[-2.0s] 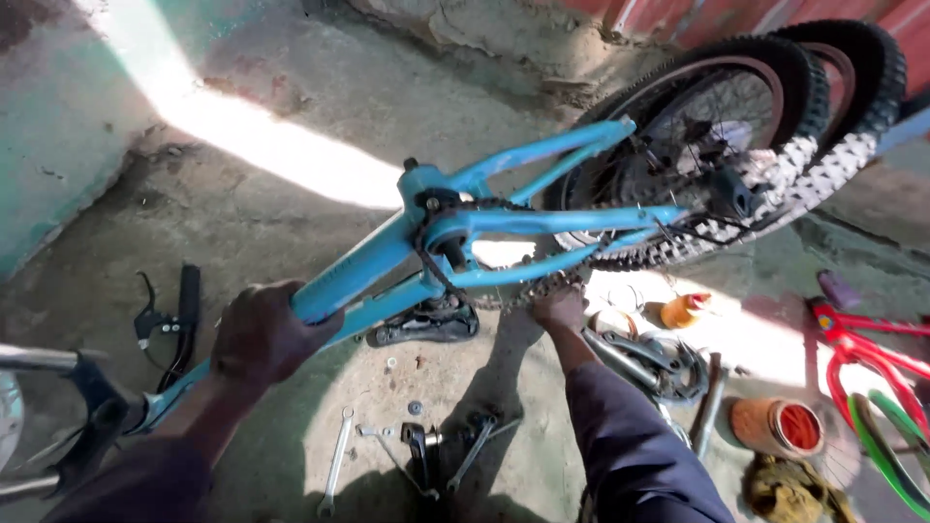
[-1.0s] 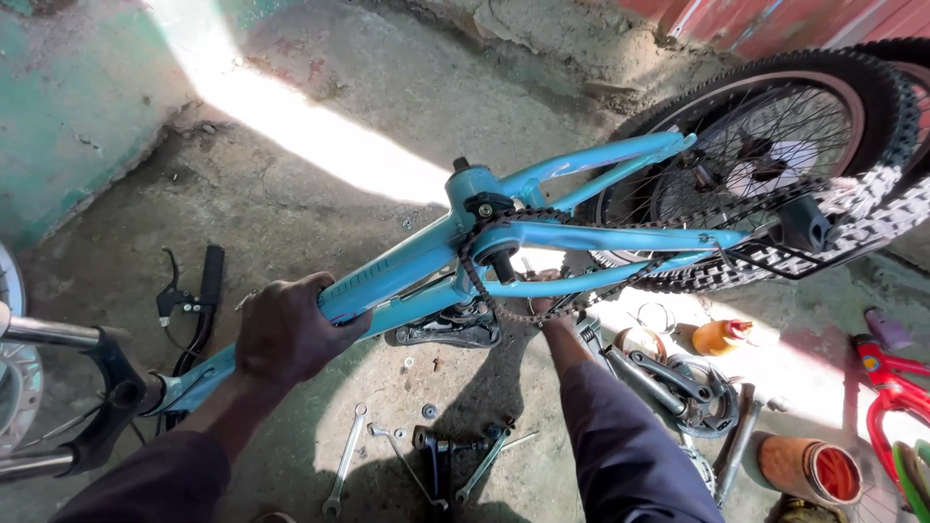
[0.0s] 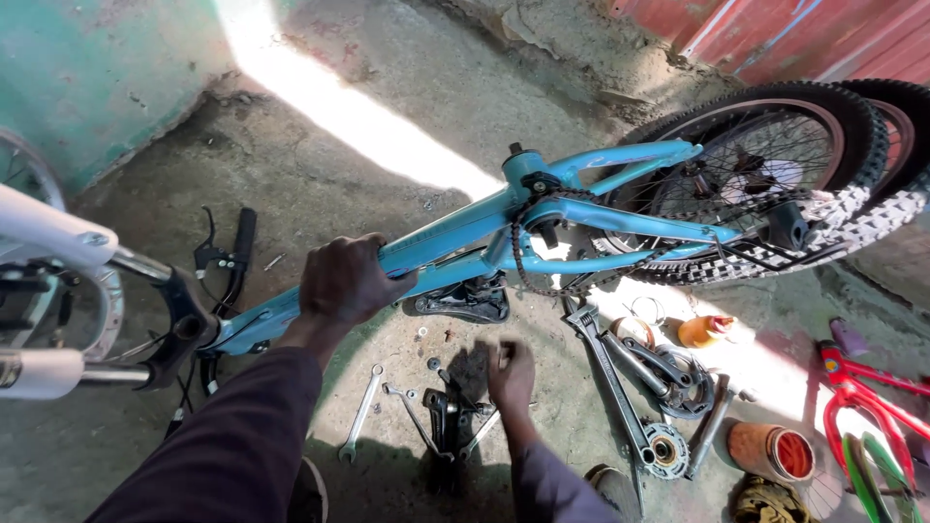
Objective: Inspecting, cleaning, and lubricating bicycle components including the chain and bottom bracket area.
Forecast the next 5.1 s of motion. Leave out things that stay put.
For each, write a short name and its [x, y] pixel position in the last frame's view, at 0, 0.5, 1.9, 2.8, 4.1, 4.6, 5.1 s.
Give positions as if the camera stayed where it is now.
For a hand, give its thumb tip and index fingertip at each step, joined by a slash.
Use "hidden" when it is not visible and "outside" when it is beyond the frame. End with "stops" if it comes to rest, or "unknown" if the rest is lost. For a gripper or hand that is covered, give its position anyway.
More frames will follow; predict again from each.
right hand: [486, 353]/[499, 348] [478, 307]/[492, 298] [459, 299]/[454, 295] [484, 293]/[477, 293] [470, 317]/[482, 301] [450, 427]/[466, 412] [465, 407]/[475, 414]

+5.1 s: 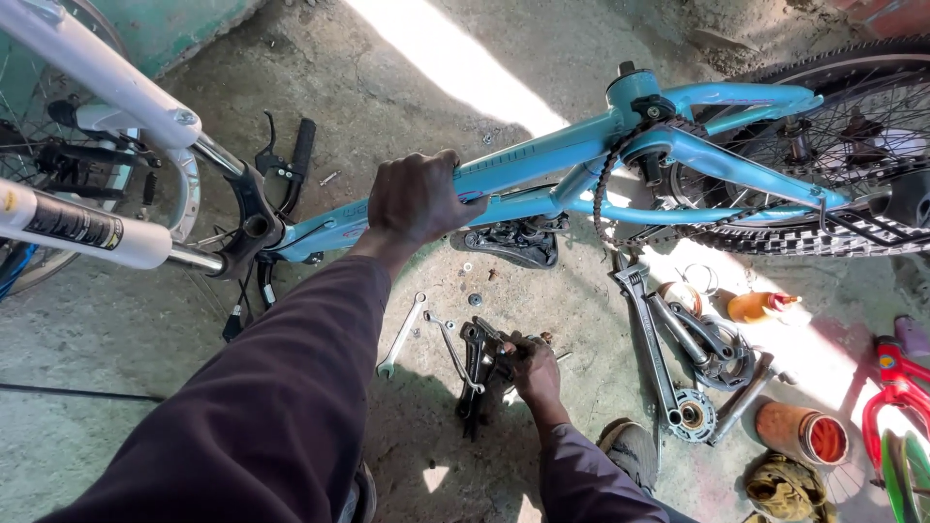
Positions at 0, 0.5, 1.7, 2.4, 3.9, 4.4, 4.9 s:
light blue bicycle frame: [549, 155] [550, 159] [532, 147] [528, 142] [513, 143] stops
small black-handled screwdriver: [496, 336] hidden [526, 323] stops
left hand: [481, 201]/[453, 173] [481, 206]/[453, 178] [476, 191]/[446, 168] [469, 194]/[443, 170] [465, 192]/[431, 172] [475, 201]/[437, 176] [477, 186]/[441, 159]
right hand: [503, 345]/[510, 353] [480, 295]/[487, 292] [626, 153]/[617, 187] [623, 150]/[625, 173] [636, 149]/[620, 180] [649, 160]/[610, 179] [671, 179]/[621, 182]

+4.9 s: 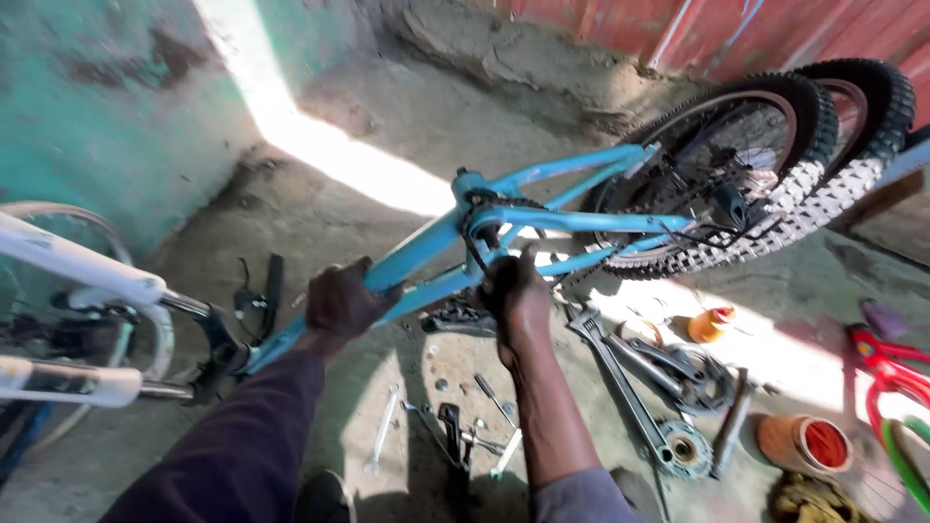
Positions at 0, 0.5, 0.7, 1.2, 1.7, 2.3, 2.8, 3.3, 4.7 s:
grey metal tube with clamp end: [644, 366] [624, 358] [627, 361] [523, 352] [460, 306] [449, 290] [464, 288] [479, 284] [546, 447]
left hand: [403, 289]/[372, 274] [504, 248]/[446, 189] [502, 249]/[444, 188] [473, 216]/[448, 222] [464, 212]/[438, 254] [469, 222]/[441, 252] [466, 217]/[440, 255] [465, 219]/[440, 254] [465, 221]/[434, 243]
right hand: [531, 251]/[493, 263] [627, 380]/[644, 385] [633, 384]/[655, 385] [562, 326]/[572, 321] [489, 265]/[479, 268] [471, 252]/[471, 251] [468, 243]/[477, 251] [465, 244]/[482, 244] [520, 209]/[533, 214]

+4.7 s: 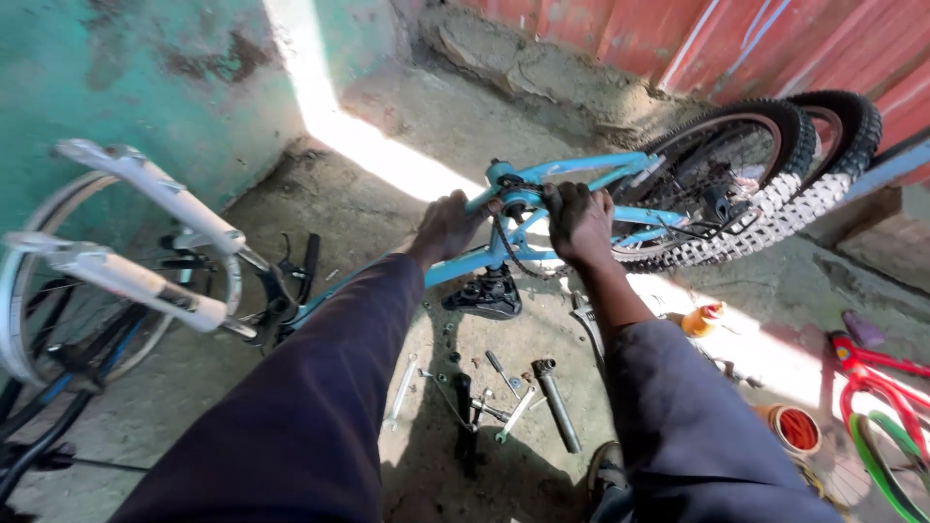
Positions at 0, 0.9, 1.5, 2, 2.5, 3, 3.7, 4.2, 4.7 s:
light blue bicycle frame: [462, 218] [433, 229] [435, 231] [459, 221] [457, 218] [460, 209] stops
left hand: [495, 199]/[464, 219] [64, 189]/[66, 185] [61, 157]/[38, 173] [454, 253]/[436, 192] [444, 231]/[435, 216] [451, 235]/[433, 225] [472, 218]/[441, 200] [454, 221]/[434, 211] [445, 214]/[424, 215]
right hand: [544, 191]/[554, 198] [539, 195]/[561, 222] [542, 203]/[559, 212] [541, 223]/[567, 195] [527, 235]/[558, 201] [522, 235]/[557, 197] [541, 213]/[568, 204] [524, 209]/[528, 221] [554, 199]/[583, 208]

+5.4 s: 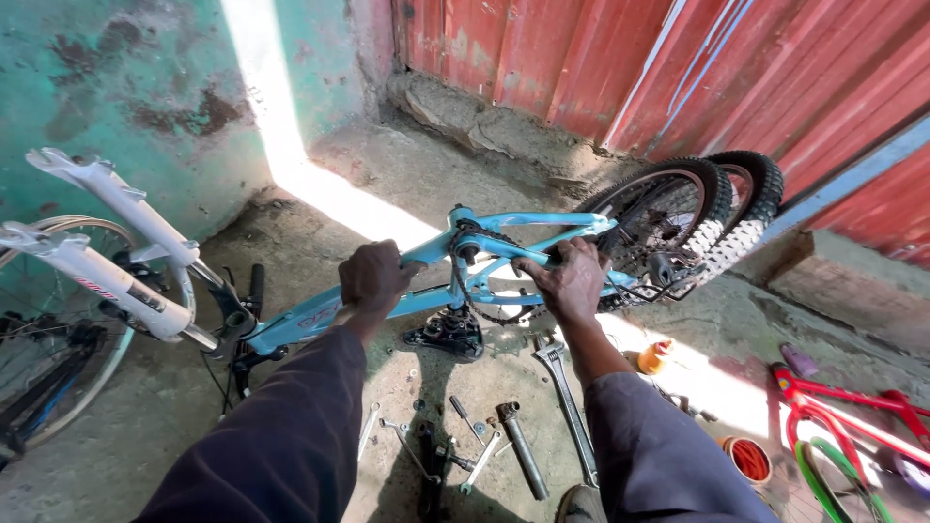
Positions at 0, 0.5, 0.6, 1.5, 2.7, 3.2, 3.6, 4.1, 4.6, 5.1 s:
left hand: [418, 266]/[392, 267] [421, 270]/[390, 283] [423, 269]/[397, 278] [421, 278]/[405, 280] [429, 305]/[418, 298] [434, 303]/[417, 308] [438, 296]/[426, 289] [430, 262]/[427, 268] [434, 289]/[424, 293] [430, 314]/[418, 303]
right hand: [512, 262]/[550, 263] [513, 263]/[549, 267] [512, 264]/[549, 268] [456, 268]/[478, 217] [456, 272]/[475, 221] [455, 274]/[476, 221] [456, 269]/[477, 218] [533, 253]/[496, 257] [542, 270]/[499, 257] [538, 259]/[500, 255]

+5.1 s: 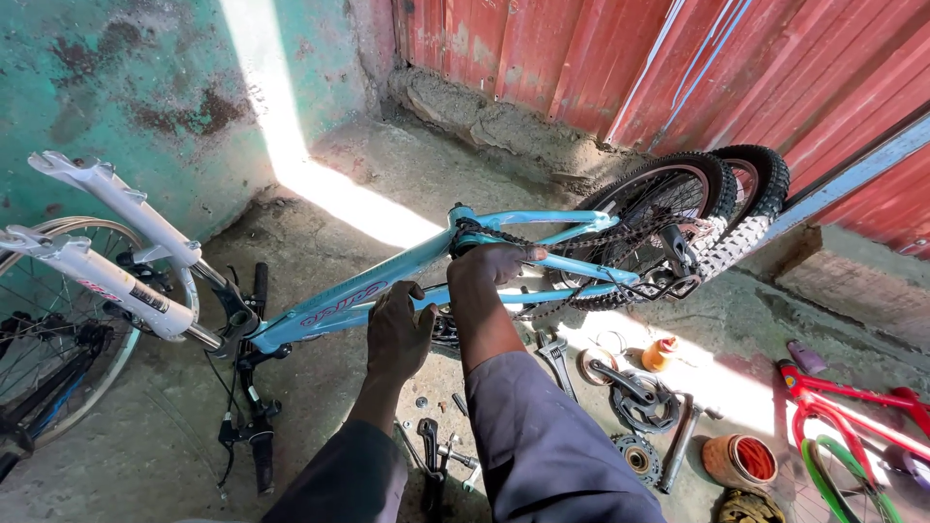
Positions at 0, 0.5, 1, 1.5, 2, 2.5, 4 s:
left hand: [432, 308]/[420, 297] [439, 279]/[428, 279] [434, 296]/[420, 301] [436, 292]/[423, 305] [436, 296]/[423, 303] [432, 293]/[415, 271] [405, 272]/[391, 267]
right hand: [539, 253]/[502, 250] [470, 270]/[527, 258] [515, 242]/[516, 244] [527, 242]/[505, 253] [538, 238]/[510, 254] [528, 230]/[506, 246] [490, 325]/[497, 318]

